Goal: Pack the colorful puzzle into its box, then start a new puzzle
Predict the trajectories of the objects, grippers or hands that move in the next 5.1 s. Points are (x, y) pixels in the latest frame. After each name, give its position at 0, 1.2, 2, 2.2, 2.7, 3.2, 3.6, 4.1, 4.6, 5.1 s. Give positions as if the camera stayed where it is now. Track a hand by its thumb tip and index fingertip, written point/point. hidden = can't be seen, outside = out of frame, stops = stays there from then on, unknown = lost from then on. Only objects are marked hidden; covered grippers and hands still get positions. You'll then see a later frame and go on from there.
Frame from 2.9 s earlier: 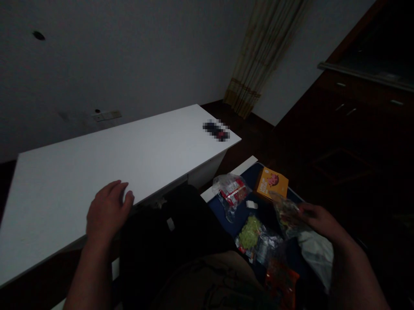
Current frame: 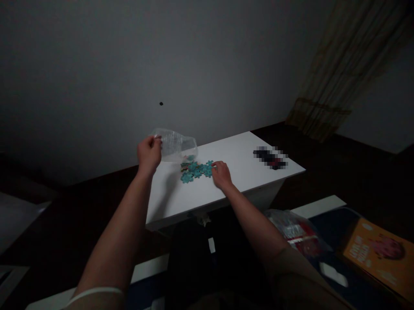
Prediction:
clear plastic bag: (175, 146) (330, 280) hidden hidden hidden hidden hidden hidden hidden hidden
left hand: (160, 140)/(161, 138) (198, 171)/(192, 164) (195, 175)/(192, 166) (195, 176)/(194, 166) (193, 173)/(191, 170) (186, 167)/(181, 167) (185, 167)/(179, 166) (186, 170)/(183, 168) (188, 167)/(183, 168) (187, 167)/(186, 169)
right hand: (214, 168)/(210, 166) (339, 261)/(337, 265) (200, 176)/(198, 165) (203, 173)/(201, 167) (203, 166)/(203, 162) (207, 162)/(205, 163) (198, 166)/(192, 156) (194, 165)/(191, 163) (200, 163)/(196, 164) (197, 165)/(191, 162)

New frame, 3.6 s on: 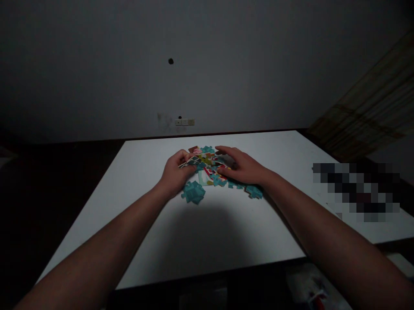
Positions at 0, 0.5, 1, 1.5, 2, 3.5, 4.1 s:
pile of teal-backed puzzle pieces: (208, 173) (208, 176) (213, 176) (209, 177) (215, 177) (223, 185) (221, 186)
left hand: (197, 168)/(187, 164) (199, 177)/(193, 171) (204, 172)/(193, 173) (201, 172)/(200, 176) (189, 171)/(195, 172) (203, 180)/(211, 174) (203, 170)/(205, 154)
right hand: (221, 171)/(213, 151) (215, 170)/(208, 163) (225, 167)/(217, 167) (221, 171)/(210, 163) (234, 163)/(240, 172) (229, 174)/(212, 168) (229, 178)/(216, 171)

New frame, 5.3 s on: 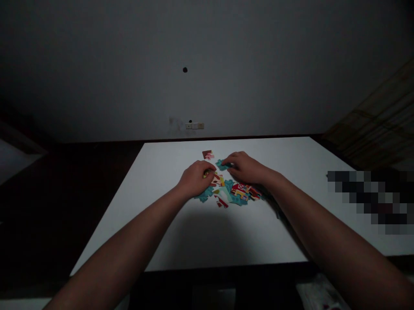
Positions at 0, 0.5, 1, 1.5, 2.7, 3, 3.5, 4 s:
pile of teal-backed puzzle pieces: (225, 189) (228, 190) (229, 192) (229, 192) (234, 195) (238, 195) (236, 192) (238, 190)
red puzzle piece with white lettering: (242, 188) (242, 188) (242, 188) (242, 188) (242, 188) (242, 188) (244, 184) (242, 164)
yellow patterned puzzle piece with teal back: (223, 164) (228, 170) stops
left hand: (213, 174)/(217, 172) (216, 174)/(216, 163) (215, 175)/(219, 167) (215, 174)/(219, 168) (224, 183)/(231, 176) (233, 196)/(236, 185) (231, 204)/(233, 190) (226, 206)/(229, 187)
right hand: (230, 169)/(221, 167) (232, 177)/(220, 166) (235, 178)/(223, 169) (231, 177)/(222, 172) unknown

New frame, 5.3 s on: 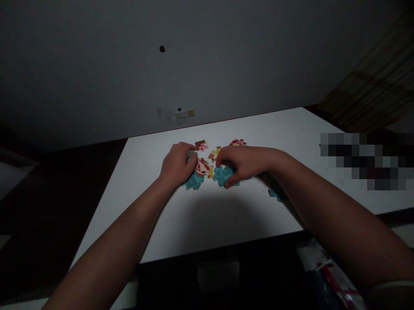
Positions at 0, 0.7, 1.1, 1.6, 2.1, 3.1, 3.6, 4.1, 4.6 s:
pile of teal-backed puzzle pieces: (217, 173) (218, 165) (216, 163) (215, 163) (208, 165) stops
left hand: (195, 155)/(197, 150) (197, 157)/(199, 156) stops
right hand: (226, 185)/(220, 168) (221, 160)/(214, 151) (221, 146)/(211, 142) (222, 166)/(207, 154) (218, 162)/(208, 160) unknown

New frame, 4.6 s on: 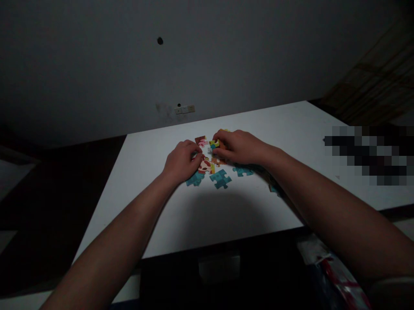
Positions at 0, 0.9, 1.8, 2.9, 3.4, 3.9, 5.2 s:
yellow-green puzzle piece with teal back: (215, 145) (218, 151) (218, 151) (218, 152) (218, 151) (217, 151) (223, 146)
left hand: (201, 155)/(201, 154) (210, 164)/(211, 158) (212, 171)/(216, 160) (212, 168)/(214, 168) (212, 167)/(214, 169) (212, 165)/(215, 168) (206, 165)/(210, 158)
right hand: (216, 151)/(215, 143) (220, 153)/(218, 149) (220, 153)/(217, 150) (219, 154)/(215, 152) (218, 154)/(217, 151) (219, 154)/(217, 151) (224, 144)/(219, 144)

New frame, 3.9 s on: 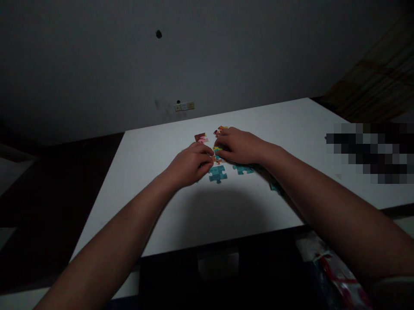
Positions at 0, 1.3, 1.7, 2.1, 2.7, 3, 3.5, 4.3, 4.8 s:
pile of teal-backed puzzle pieces: (217, 159) (216, 157) (215, 157) (202, 157) (199, 156) (197, 157) (193, 158) (199, 157) (198, 157)
left hand: (212, 163)/(215, 166) (206, 163)/(210, 156) (206, 159)/(213, 158) (190, 148)/(199, 147) (187, 149)/(190, 143) (187, 149)/(189, 139) (174, 143)/(181, 137) (203, 165)/(205, 147) (202, 160)/(205, 148)
right hand: (219, 152)/(217, 149) (224, 141)/(219, 141) (219, 152)/(216, 149) (220, 180)/(211, 162) (225, 177)/(211, 167) (225, 176)/(213, 165) unknown

